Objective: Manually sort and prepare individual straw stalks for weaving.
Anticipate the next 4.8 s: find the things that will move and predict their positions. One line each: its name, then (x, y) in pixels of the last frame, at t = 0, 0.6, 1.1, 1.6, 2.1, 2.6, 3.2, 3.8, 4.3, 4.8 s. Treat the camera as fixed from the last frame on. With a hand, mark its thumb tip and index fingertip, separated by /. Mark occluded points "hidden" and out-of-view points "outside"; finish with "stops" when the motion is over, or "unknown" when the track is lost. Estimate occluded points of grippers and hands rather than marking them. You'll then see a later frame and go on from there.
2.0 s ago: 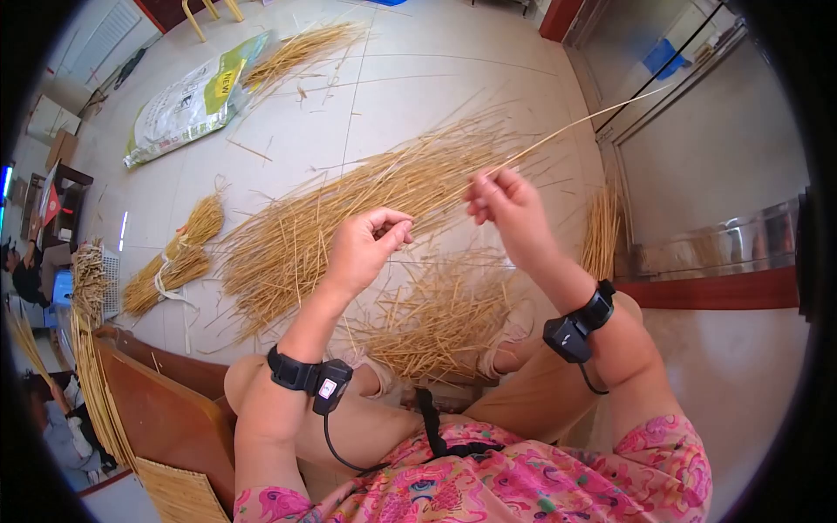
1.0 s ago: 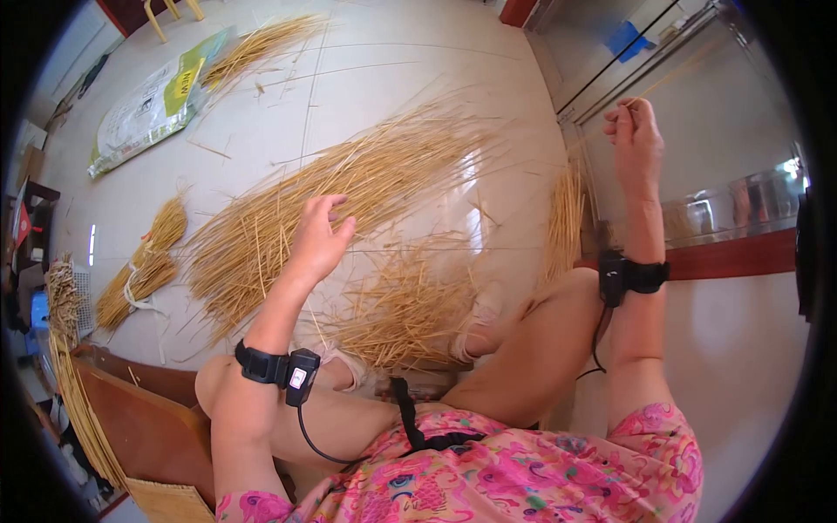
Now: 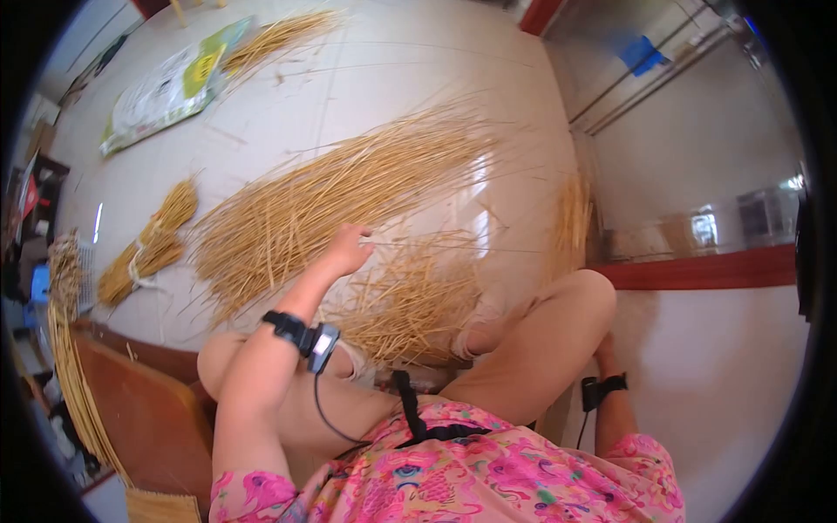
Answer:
thin curved straw stalk: hidden hidden hidden (386, 184) (536, 149) hidden hidden hidden hidden hidden
long golden straw stalk: hidden hidden hidden hidden hidden hidden hidden (432, 230) (442, 219) (334, 127)
left hand: (373, 247)/(368, 237) (316, 283)/(308, 276) (298, 246)/(296, 244) (341, 211)/(352, 197) (344, 287)/(341, 271) (348, 270)/(349, 262) (391, 234)/(392, 228) (385, 242)/(385, 236) (383, 295)/(384, 294) (324, 208)/(326, 213)
right hand: (585, 336)/(590, 334) (424, 204)/(427, 204) (443, 180)/(446, 179) (423, 206)/(422, 177) (503, 181)/(501, 182) (420, 311)/(427, 296) (436, 276)/(440, 260) (449, 257)/(447, 247) (437, 216)/(442, 217) (507, 164)/(513, 167)

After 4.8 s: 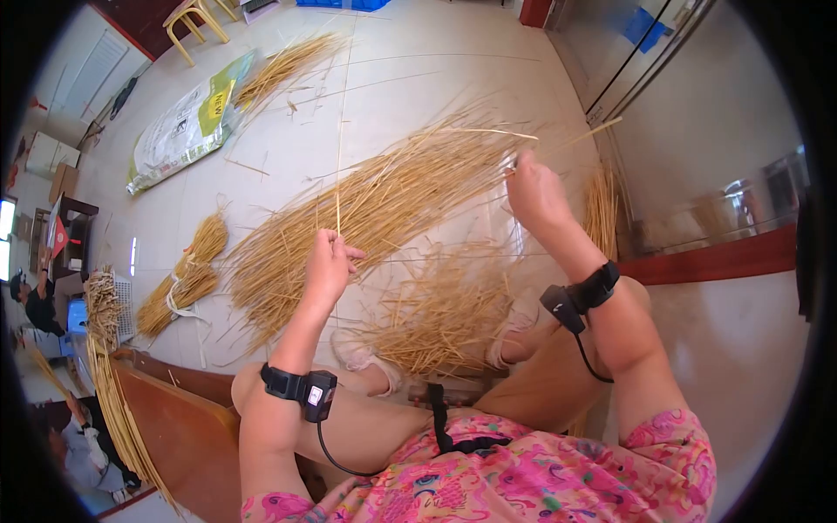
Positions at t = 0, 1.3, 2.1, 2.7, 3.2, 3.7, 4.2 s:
long golden straw stalk: (339, 157) (494, 142) (483, 166) (504, 154) (487, 158) (458, 187) (456, 190)
left hand: (340, 236)/(342, 240) (396, 242)/(396, 240) (336, 211)/(346, 214) (395, 250)/(389, 223) (374, 245)/(372, 238) (394, 233)/(396, 226) (378, 223)/(381, 227)
right hand: (515, 171)/(522, 173) (462, 166)/(457, 178) (463, 173)/(458, 185) (453, 180)/(450, 186) (492, 135)/(486, 143) (437, 193)/(431, 203) (436, 195)/(426, 207)

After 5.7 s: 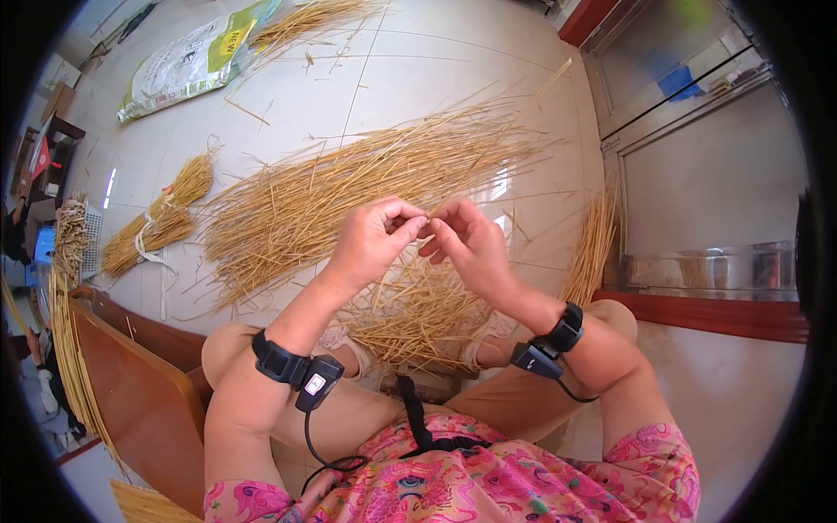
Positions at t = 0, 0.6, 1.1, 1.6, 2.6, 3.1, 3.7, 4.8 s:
long golden straw stalk: (468, 180) (494, 184) (524, 161) (491, 184) (494, 184) (493, 189) (492, 171) (491, 178)
left hand: (418, 222)/(423, 221) (388, 191)/(393, 198) (421, 255)/(423, 242) (422, 225)/(423, 219) (420, 233)/(421, 227) (415, 225)/(414, 223) (426, 230)/(429, 228) (400, 217)/(402, 211)
right hand: (435, 221)/(435, 223) (477, 190)/(470, 195) (520, 157)/(512, 162) (458, 200)/(452, 200) (442, 216)/(439, 215) (445, 217)/(440, 214) (464, 198)/(458, 195) (475, 193)/(463, 190)

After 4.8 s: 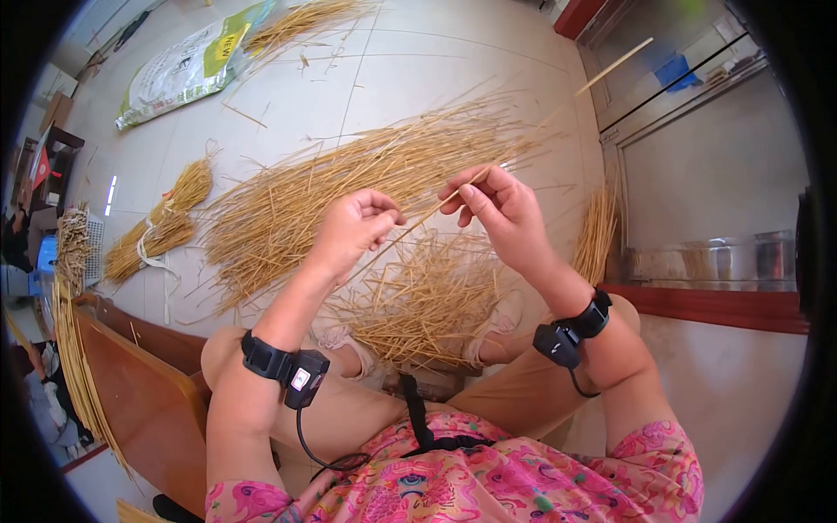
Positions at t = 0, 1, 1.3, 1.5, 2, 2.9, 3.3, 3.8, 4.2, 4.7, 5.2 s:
long golden straw stalk: (484, 171) (489, 180) (486, 170) (477, 164) (467, 171) (466, 172) (478, 173) (462, 166) (458, 167) (504, 198) (547, 149)
left hand: (394, 214)/(396, 208) (386, 208)/(388, 206) (403, 217)/(409, 214) (420, 232)/(424, 228) (423, 229)/(424, 230) (421, 230)/(424, 233) (399, 212)/(402, 214) (425, 232)/(427, 235) (422, 235)/(426, 236) (408, 219)/(410, 221) (408, 283)/(405, 282)
right hand: (466, 187)/(455, 184) (444, 205)/(440, 202) (461, 191)/(455, 182) (452, 193)/(447, 187) (441, 208)/(435, 202) (438, 213)/(433, 208) (456, 195)/(446, 190) (442, 206)/(435, 203) (440, 212)/(432, 209) (438, 220)/(428, 213) (584, 114)/(569, 108)

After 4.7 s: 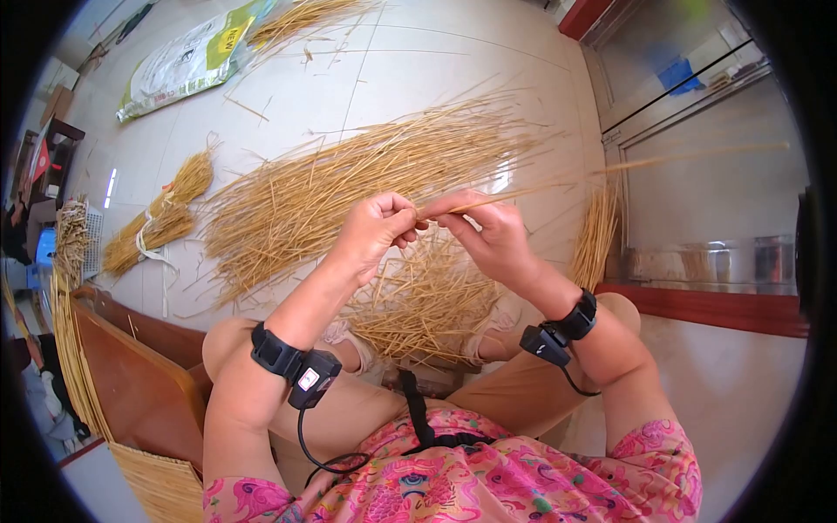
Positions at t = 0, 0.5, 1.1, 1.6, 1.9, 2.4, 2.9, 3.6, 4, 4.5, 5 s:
long golden straw stalk: (510, 195) (553, 147) (561, 147) (497, 155) (512, 152) (666, 174) (610, 292) hidden hidden hidden hidden
left hand: (413, 213)/(415, 215) (411, 278)/(407, 277) (437, 251)/(442, 251) (437, 245)/(439, 250) (434, 250)/(436, 252) (399, 248)/(396, 235) (405, 250)/(400, 236) (374, 288)/(368, 288) (359, 272)/(355, 261) (347, 236)/(340, 221) (339, 247)/(335, 239)
right hand: (444, 215)/(434, 207) (590, 114)/(576, 107) (583, 117)/(572, 116) (478, 179)/(473, 196) (502, 158)/(493, 171) (659, 182)/(654, 190) (581, 378)/(583, 380) (556, 188)/(546, 191) (481, 202)/(484, 200) (489, 192)/(492, 188) (484, 196)/(488, 191)

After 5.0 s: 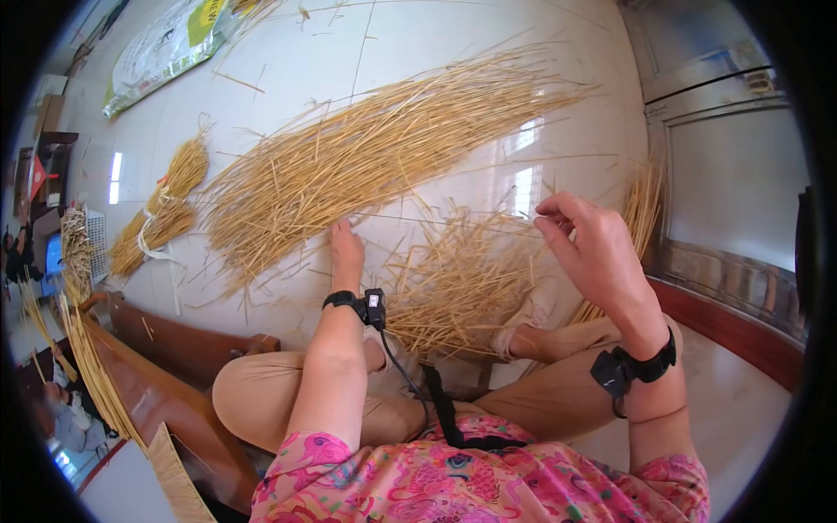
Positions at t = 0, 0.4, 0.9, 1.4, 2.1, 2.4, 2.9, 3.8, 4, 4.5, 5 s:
short straw scrap: hidden hidden hidden hidden (382, 220) (366, 240) (398, 261) hidden hidden hidden hidden
long straw stalk with loose sheath: hidden hidden hidden hidden hidden hidden hidden hidden (354, 167) (481, 92) (560, 187)
left hand: (356, 235)/(351, 226) (362, 234)/(362, 232) (365, 193)/(363, 183) (373, 236)/(370, 225) (383, 227)/(381, 224) (366, 247)/(365, 244) (392, 283)/(391, 274) (323, 197)/(324, 194) (325, 194)/(325, 191) (392, 230)/(397, 233) (486, 276)/(488, 269)
right hand: (547, 223)/(550, 214) (546, 222)/(551, 213) (563, 226)/(570, 219) (564, 222)/(569, 215) (559, 214)/(564, 209) (568, 230)/(573, 223) (575, 233)/(581, 228) (555, 215)/(561, 209) (561, 219)/(569, 215) (529, 227)/(523, 225) (527, 237)/(519, 245)

